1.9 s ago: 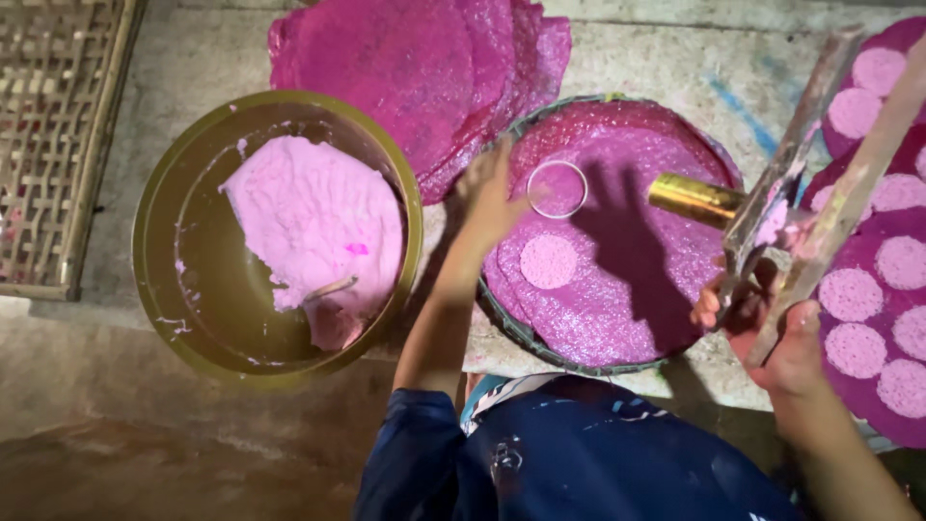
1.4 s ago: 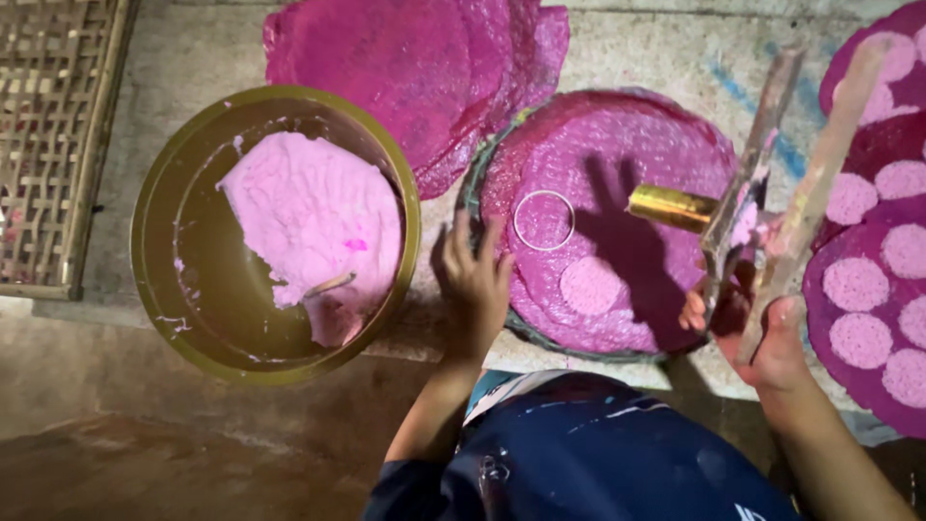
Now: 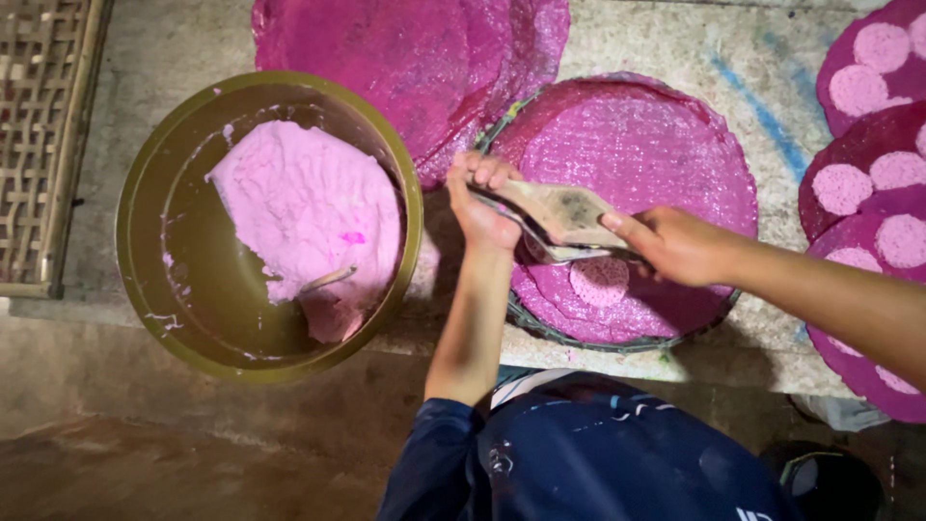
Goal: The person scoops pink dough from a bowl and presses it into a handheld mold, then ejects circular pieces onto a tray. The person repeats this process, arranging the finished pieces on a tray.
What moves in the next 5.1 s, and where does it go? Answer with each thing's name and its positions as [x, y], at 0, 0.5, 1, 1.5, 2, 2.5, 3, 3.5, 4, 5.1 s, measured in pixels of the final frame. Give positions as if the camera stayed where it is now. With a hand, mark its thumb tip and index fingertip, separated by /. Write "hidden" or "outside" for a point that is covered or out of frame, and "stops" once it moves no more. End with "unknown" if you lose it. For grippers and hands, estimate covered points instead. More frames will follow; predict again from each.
wooden dough press with brass cylinder: [564, 220] [557, 199] [565, 193] [587, 186] [659, 153] [765, 185] [534, 414] [331, 463] [122, 359] [151, 355]
thin white ring mold: [553, 237] [553, 237] [553, 237] [553, 237] [554, 234] [565, 188] [538, 193] stops
thin wooden dough spatula: [327, 279] [327, 279] [327, 279] [327, 279] [327, 279] [327, 279] [327, 279] [327, 279] [327, 279] [218, 326]
left hand: [457, 159]/[472, 172] [457, 127]/[470, 146] [478, 123]/[484, 140] [533, 153]/[529, 125] [518, 227]/[520, 177] [569, 225]/[542, 126] [527, 476]/[582, 415] [338, 466]/[351, 433] [162, 359]/[153, 339] [192, 346]/[168, 332]
right hand: [608, 220]/[626, 262] [603, 208]/[606, 217] [618, 195]/[618, 208] [637, 192]/[649, 219] [710, 189]/[677, 216] [798, 260]/[730, 263] [614, 461]/[619, 372] outside/[452, 471] [279, 302]/[274, 264] [284, 345]/[224, 330]

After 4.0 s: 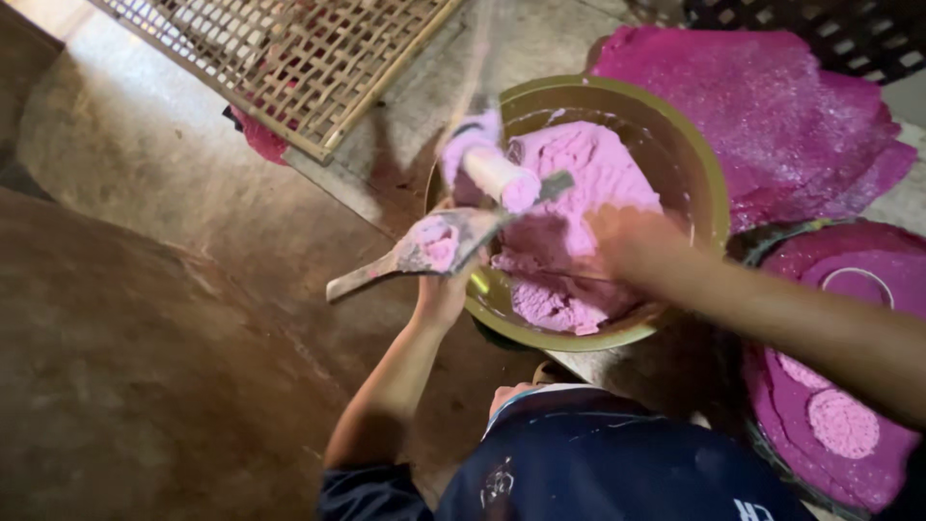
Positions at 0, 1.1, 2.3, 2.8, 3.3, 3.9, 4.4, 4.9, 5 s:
wooden dough press with brass cylinder: [456, 224] [479, 235] [540, 241] [507, 252] [499, 238] [511, 219] [595, 242] [903, 444] [907, 467]
thin wooden dough spatula: [557, 272] [581, 241] [624, 247] [593, 268] [587, 256] [579, 248] [568, 252] [558, 256] [558, 256]
left hand: [484, 243]/[484, 224] [513, 248]/[506, 226] [547, 242]/[521, 185] [530, 269]/[528, 244] [513, 257]/[511, 223] [527, 235]/[509, 210] [602, 292]/[611, 269] [839, 445]/[860, 412] [879, 476]/[908, 445]
right hand: [580, 258]/[595, 226] [684, 287]/[642, 246] [660, 257]/[636, 247] [696, 285]/[655, 255] [674, 287]/[651, 264] [610, 280]/[591, 253] [675, 272]/[672, 216] outside outside

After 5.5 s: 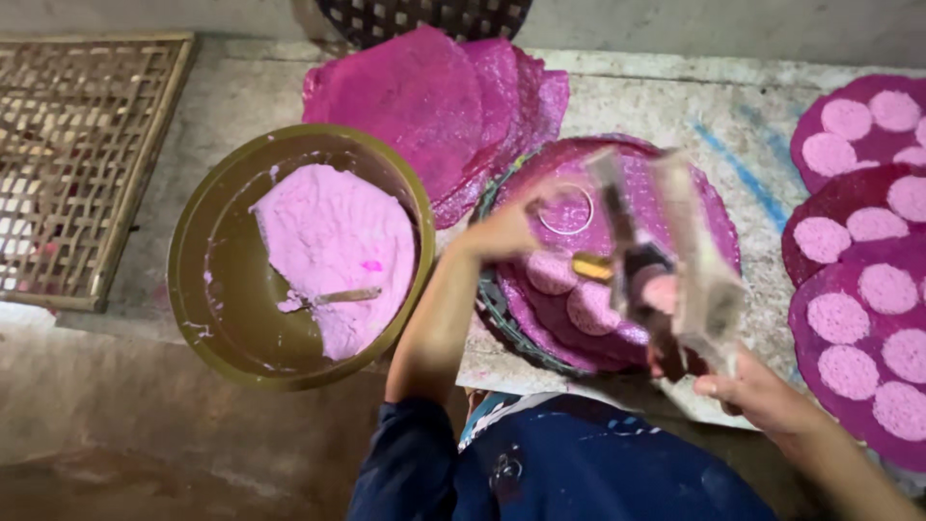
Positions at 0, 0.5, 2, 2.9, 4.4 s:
wooden dough press with brass cylinder: [666, 282] [744, 272] [560, 260] [555, 267] [687, 240]
thin white ring mold: [564, 208] [564, 208] [564, 208] [564, 208] [547, 233]
left hand: [567, 260]/[569, 185] [523, 278]/[481, 243] [456, 194]/[477, 197] [469, 195]/[482, 201] [555, 269]/[534, 198]
right hand: [690, 383]/[668, 342] [725, 362]/[701, 310] [614, 274]/[617, 319] [600, 286]/[617, 333] [752, 297]/[685, 295]

